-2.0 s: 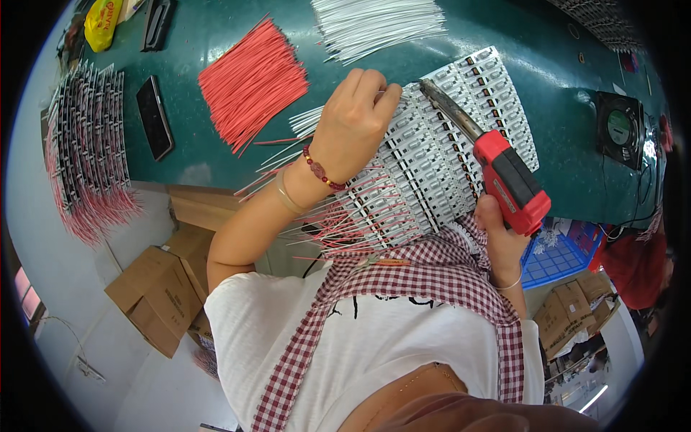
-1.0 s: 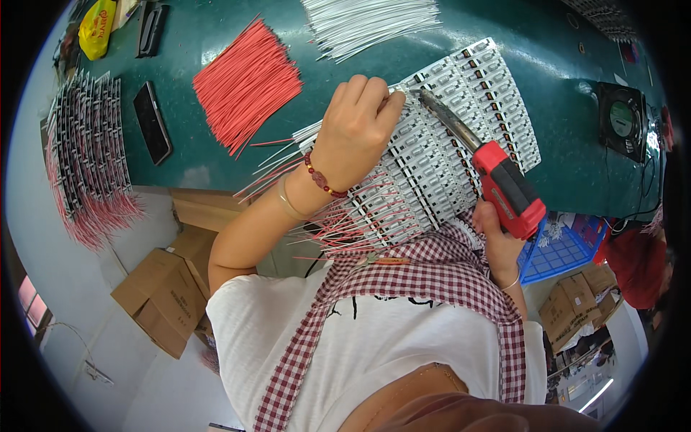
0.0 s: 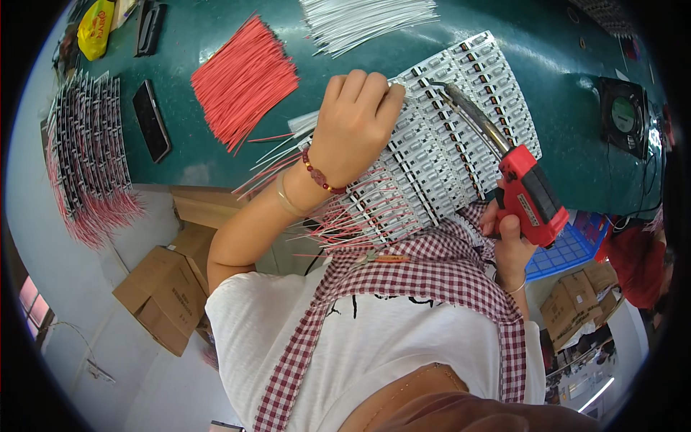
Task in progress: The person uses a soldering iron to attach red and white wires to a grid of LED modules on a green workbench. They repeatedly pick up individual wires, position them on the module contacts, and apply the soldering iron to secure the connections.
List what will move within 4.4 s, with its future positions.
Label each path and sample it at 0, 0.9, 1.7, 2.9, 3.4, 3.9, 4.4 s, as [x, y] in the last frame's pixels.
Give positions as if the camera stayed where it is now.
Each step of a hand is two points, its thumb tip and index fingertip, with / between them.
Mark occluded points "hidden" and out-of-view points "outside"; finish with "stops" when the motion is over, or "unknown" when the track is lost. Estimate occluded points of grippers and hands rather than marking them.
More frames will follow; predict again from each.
red and black soldering gun: [516, 166] [502, 172] [514, 176] [500, 191] [502, 195] [500, 199] [508, 204]
small bunch of white wires: [311, 122] [320, 138] [318, 129] hidden hidden hidden hidden
left hand: [382, 109]/[398, 90] [390, 116]/[408, 98] [391, 113]/[404, 98] [401, 137]/[420, 119] [403, 136]/[421, 119] [407, 147]/[427, 127] [408, 143]/[426, 126]
right hand: [507, 220]/[501, 179] [477, 217]/[479, 202] [497, 219]/[499, 187] [479, 227]/[481, 211] [478, 227]/[482, 214] [481, 232]/[481, 224] [484, 239]/[487, 219]

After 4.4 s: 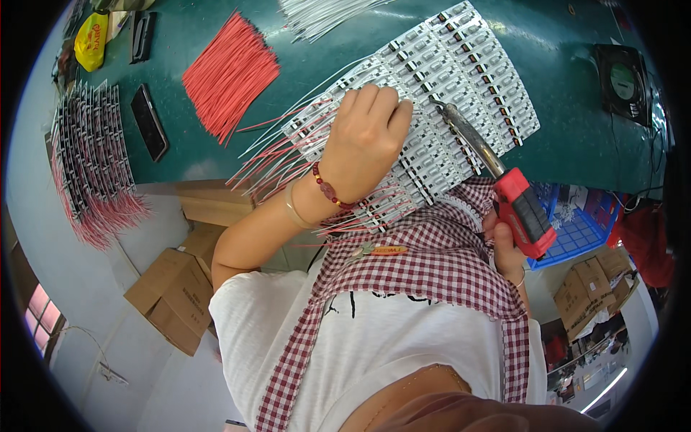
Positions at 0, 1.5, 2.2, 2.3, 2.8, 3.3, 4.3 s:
red and black soldering gun: [511, 187] [503, 190] [501, 194] [497, 192] [509, 200] [495, 197] [500, 204]
left hand: [391, 124]/[408, 104] [402, 131]/[416, 113] [404, 138]/[420, 121] [405, 137]/[420, 122] [404, 139]/[419, 121] [409, 141]/[423, 127] [413, 148]/[428, 134]
right hand: [486, 226]/[490, 205] [478, 224]/[481, 213] [477, 229]/[479, 219] [477, 228]/[479, 217] [484, 235]/[483, 224] [476, 228]/[479, 218] [478, 234]/[481, 224]

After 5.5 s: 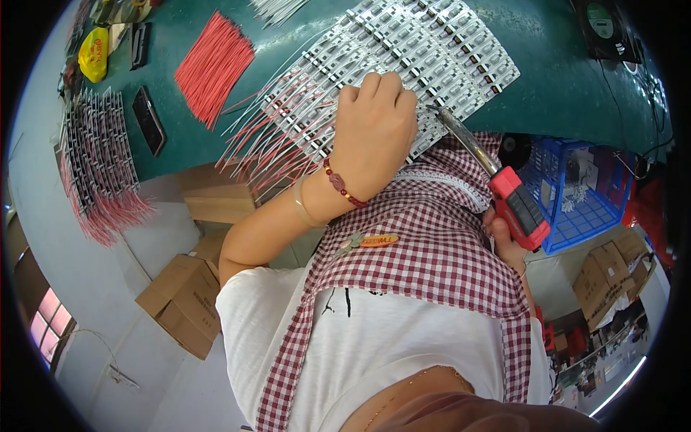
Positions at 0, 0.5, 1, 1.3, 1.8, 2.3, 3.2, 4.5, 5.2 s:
red and black soldering gun: [505, 185] [504, 184] [521, 180] [524, 177] [534, 172] [536, 167] [512, 185] [505, 198] [502, 200]
left hand: [405, 111]/[405, 109] [407, 109]/[403, 106] [373, 64]/[359, 55] [365, 49]/[351, 50] outside outside [396, 133]/[413, 120] [408, 134]/[417, 127] [409, 134]/[417, 127]
right hand: [483, 220]/[486, 208] [483, 219]/[486, 207] [502, 216]/[493, 211] [509, 215]/[498, 193] [518, 211]/[513, 177] [520, 207]/[515, 174] [497, 219]/[490, 208] [486, 228]/[485, 219] [483, 227]/[484, 220]

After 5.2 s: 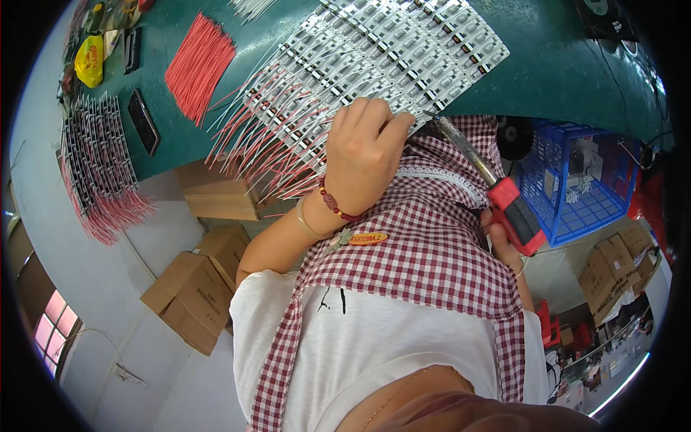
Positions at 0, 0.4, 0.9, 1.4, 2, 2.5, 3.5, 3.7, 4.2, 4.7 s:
red and black soldering gun: [503, 194] [513, 196] [521, 166] [506, 158] [487, 155] [511, 154] [547, 105] [553, 106] [559, 104] [561, 103]
small bunch of red wires: hidden hidden hidden hidden hidden hidden hidden [203, 66] [160, 62] [182, 42]
left hand: [400, 127]/[407, 119] [401, 125]/[405, 119] [355, 83]/[351, 79] [360, 81]/[357, 78] [362, 97]/[372, 76] [355, 92]/[364, 75] [220, 55]/[213, 51] [216, 55]/[213, 55] [157, 67]/[164, 56] [191, 45]/[193, 43]
right hand: [482, 224]/[484, 216] [489, 228]/[488, 218] [498, 210]/[493, 172] [486, 199]/[478, 191] [467, 196]/[471, 179] [487, 199]/[486, 174] [540, 154]/[523, 117] [545, 158]/[526, 117] [552, 156]/[529, 117] [555, 152]/[532, 116]

